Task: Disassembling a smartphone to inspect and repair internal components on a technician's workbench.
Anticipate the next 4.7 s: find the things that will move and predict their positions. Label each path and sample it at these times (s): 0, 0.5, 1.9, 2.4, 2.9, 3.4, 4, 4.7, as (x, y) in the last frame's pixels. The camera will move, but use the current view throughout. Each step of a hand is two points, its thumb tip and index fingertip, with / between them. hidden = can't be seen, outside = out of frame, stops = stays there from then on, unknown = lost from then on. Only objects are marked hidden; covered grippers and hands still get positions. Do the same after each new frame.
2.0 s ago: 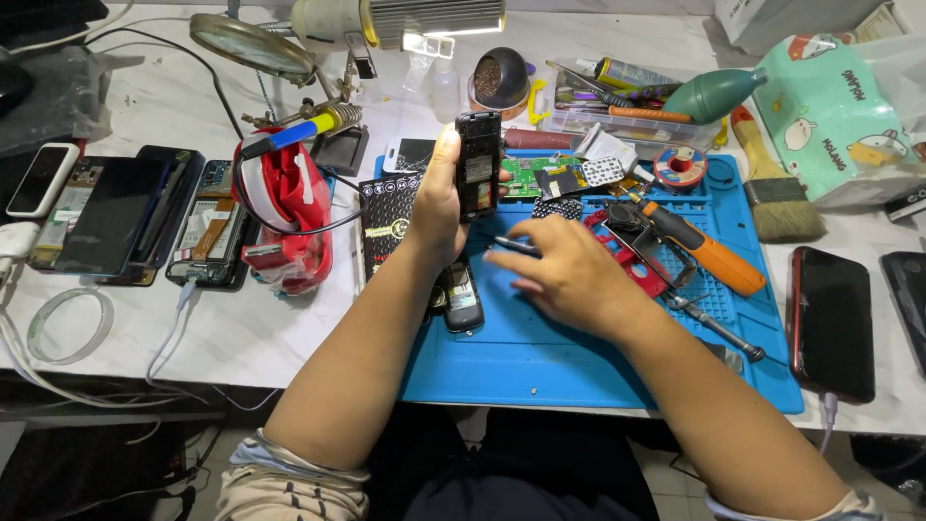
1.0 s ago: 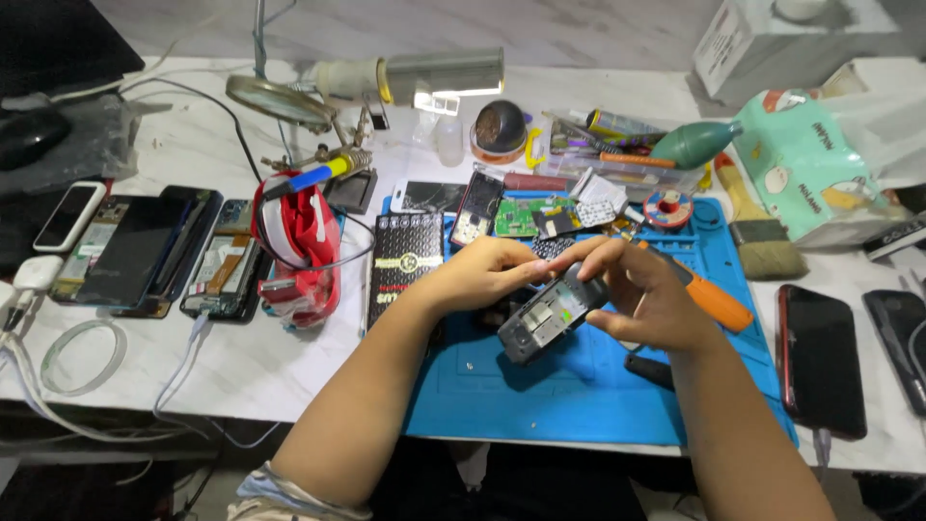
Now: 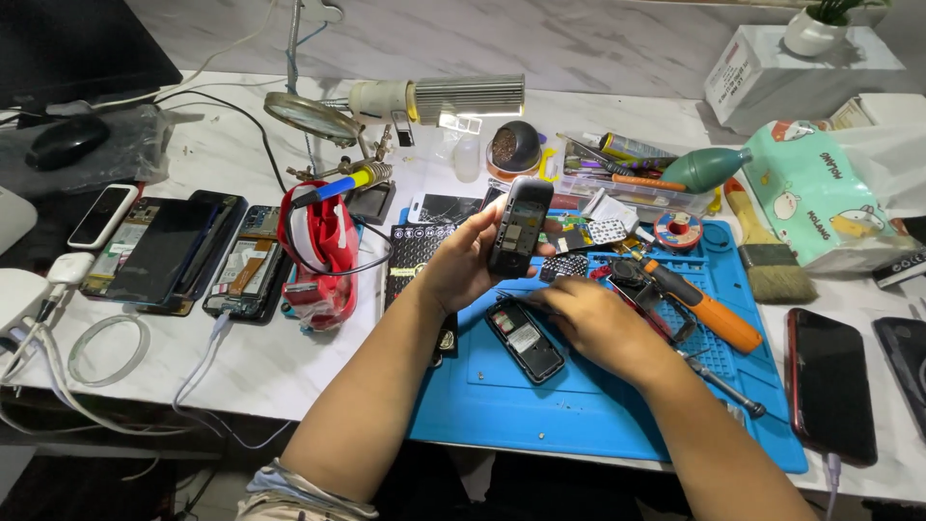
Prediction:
gray phone with exposed back: (519, 227) (503, 219) (521, 241) (535, 244) (532, 238) (557, 234) stops
slim silver precision screwdriver: (528, 301) (570, 263) (584, 272) (592, 276) (588, 271) (585, 266) (591, 269) (592, 265)
left hand: (492, 208)/(538, 198) (486, 205)/(511, 185) (512, 212)/(545, 215) (530, 223)/(557, 216) (527, 217)/(560, 213) (546, 236)/(574, 215) stops
right hand: (548, 318)/(534, 301) (581, 278)/(573, 264) (587, 278)/(575, 269) (582, 272)/(578, 267) (598, 281)/(578, 268) (595, 262)/(586, 289) (610, 257)/(589, 303) (592, 268)/(597, 268)

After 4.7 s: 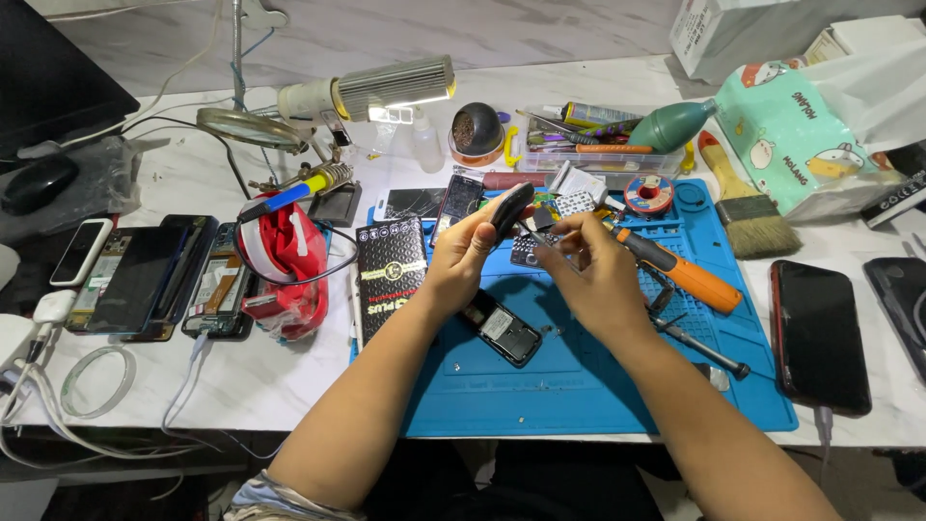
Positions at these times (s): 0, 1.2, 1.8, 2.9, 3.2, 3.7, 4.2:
gray phone with exposed back: (509, 213) (478, 220) (484, 224) (516, 215) (519, 217) (516, 226) (506, 229)
slim silver precision screwdriver: (547, 243) (558, 265) (557, 264) (555, 253) (548, 248) (569, 254) (557, 252)
left hand: (493, 223)/(522, 190) (446, 194)/(498, 197) (456, 197)/(508, 200) (501, 223)/(527, 196) (504, 228)/(524, 198) (504, 229)/(525, 203) (500, 223)/(524, 204)
right hand: (547, 246)/(554, 245) (539, 259)/(543, 251) (540, 260)/(543, 252) (551, 243)/(555, 260) (555, 238)/(551, 267) (550, 249)/(557, 256) (561, 238)/(579, 213)

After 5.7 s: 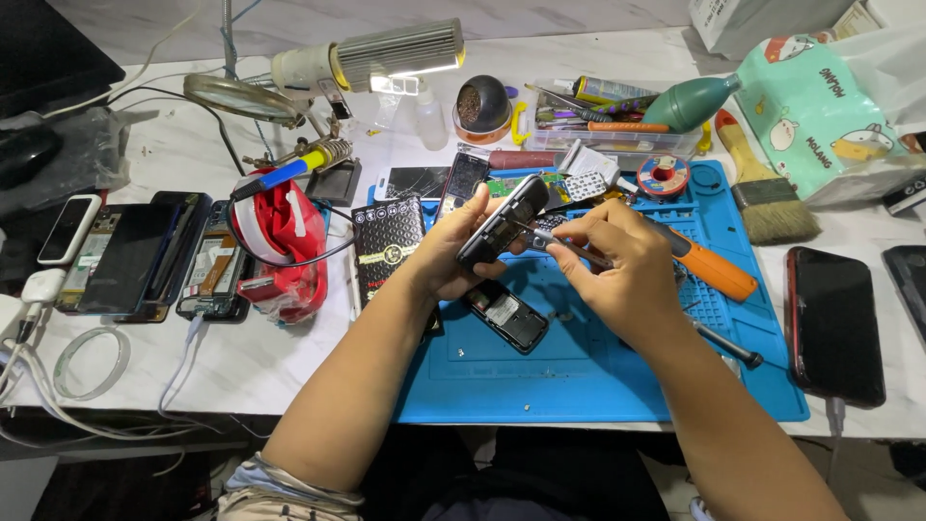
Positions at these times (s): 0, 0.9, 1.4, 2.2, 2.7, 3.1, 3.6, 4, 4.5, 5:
gray phone with exposed back: (502, 221) (508, 226) (551, 286) (538, 278) (531, 258) (512, 241) (463, 202) (484, 212) (489, 215) (499, 221)
slim silver precision screwdriver: (570, 247) (561, 247) (601, 212) (609, 202) (558, 261) (526, 298) stops
black-handled pry knife: (635, 340) (635, 340) (635, 340) (635, 340) (635, 340) (635, 340) (635, 340) (635, 340) (648, 341) (569, 225)
left hand: (482, 187)/(532, 204) (499, 203)/(535, 204) (556, 263)/(597, 283) (537, 239)/(576, 283) (529, 221)/(561, 249) (498, 193)/(548, 216) (442, 171)/(479, 171) (478, 183)/(497, 167) (482, 187)/(485, 180) (482, 187)/(488, 190)
right hand: (550, 243)/(553, 234) (554, 244)/(551, 240) (593, 212)/(585, 215) (590, 211)/(590, 217) (578, 212)/(578, 229) (582, 207)/(583, 224) (628, 201)/(625, 198) (651, 290)/(643, 277) (661, 352)/(656, 336) (509, 218)/(518, 194)

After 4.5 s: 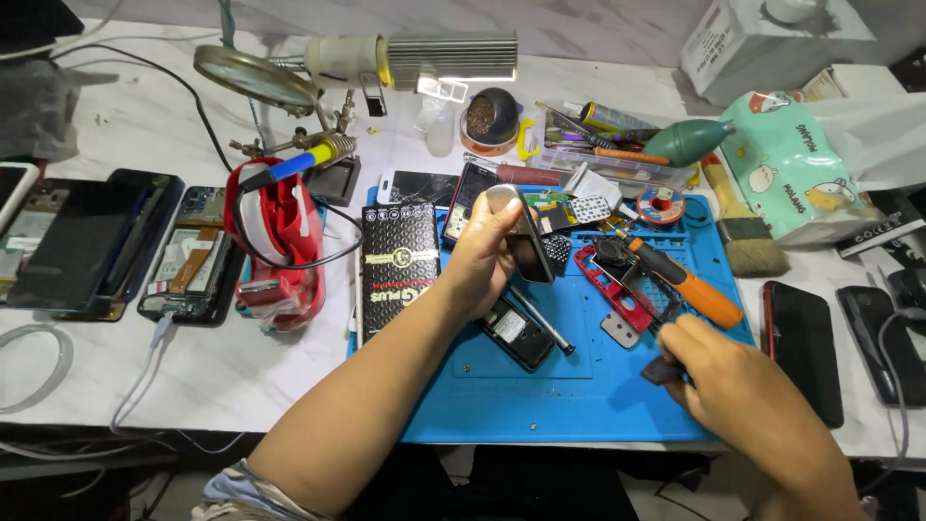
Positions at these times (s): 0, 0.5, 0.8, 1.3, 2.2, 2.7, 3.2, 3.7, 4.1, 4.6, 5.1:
gray phone with exposed back: (521, 234) (527, 241) (529, 241) (529, 245) (530, 241) (522, 244) (512, 237) (502, 233) stops
black-handled pry knife: (666, 368) (612, 253) (614, 257) (610, 265) (607, 259) (587, 272) (573, 276) (582, 268) (580, 266) (546, 296) (562, 282)
left hand: (519, 206)/(517, 198) (515, 205)/(516, 208) (516, 204)/(517, 208) (510, 203)/(512, 213) (512, 199)/(519, 206) (518, 207)/(521, 208) (529, 211)/(517, 210) (505, 196)/(493, 200) (512, 200)/(499, 203) stops
right hand: (680, 380)/(678, 365) (558, 241)/(569, 219) (564, 240)/(563, 224) (559, 245)/(559, 230) (556, 244)/(558, 232) (545, 243)/(547, 237) (529, 254)/(525, 249) (537, 253)/(537, 244) (530, 254)/(532, 245) (522, 263)/(518, 258) (528, 258)/(525, 252)

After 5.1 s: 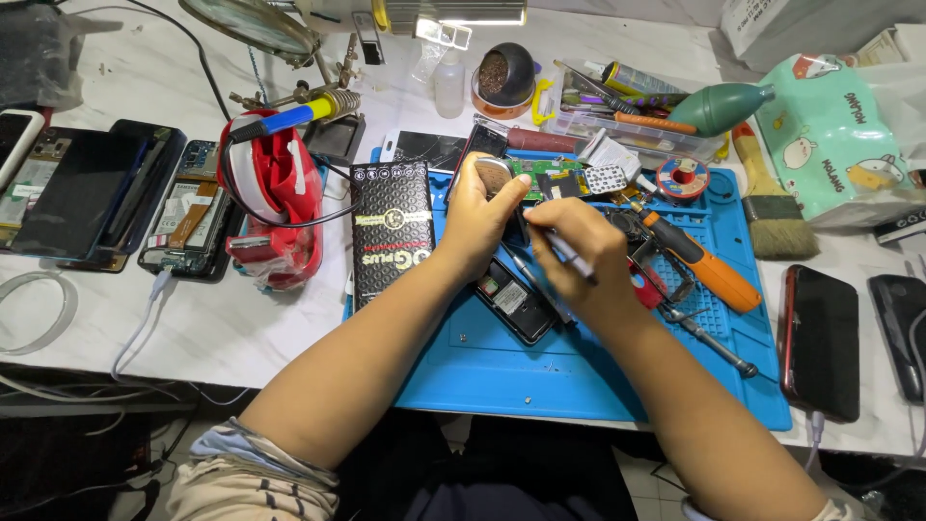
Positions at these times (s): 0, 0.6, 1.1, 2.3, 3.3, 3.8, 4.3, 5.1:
black-handled pry knife: (566, 253) (585, 226) (593, 219) (581, 234) (567, 241) (569, 247) (561, 258) (566, 242)
right hand: (530, 225)/(527, 218) (543, 213)/(540, 203) (540, 205)/(543, 198) (534, 208)/(540, 201) (521, 221)/(523, 216) (526, 238)/(528, 231) (528, 249)/(525, 248) (528, 241)/(528, 235)

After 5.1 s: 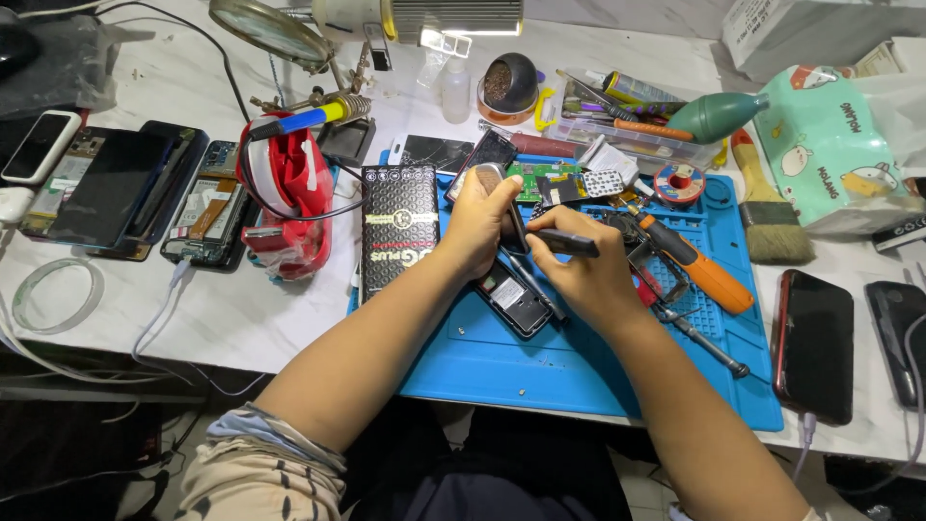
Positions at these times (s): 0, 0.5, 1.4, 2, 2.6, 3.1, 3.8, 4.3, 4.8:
black-handled pry knife: (564, 242) (580, 227) (595, 235) (583, 237) (550, 256) (572, 236) (584, 220) (581, 225) (579, 229)
left hand: (516, 179)/(498, 184) (523, 178)/(501, 186) (515, 184)/(494, 177) (514, 183)/(492, 175) (527, 187)/(498, 181) (535, 192)/(505, 180) (537, 195)/(509, 177) (522, 193)/(498, 183) (526, 192)/(501, 182)
right hand: (528, 240)/(529, 234) (534, 233)/(535, 225) (534, 225)/(536, 215) (528, 226)/(531, 217) (526, 232)/(527, 234) (533, 239)/(535, 233) (535, 228)/(537, 223) (518, 238)/(518, 248) (529, 233)/(533, 229)

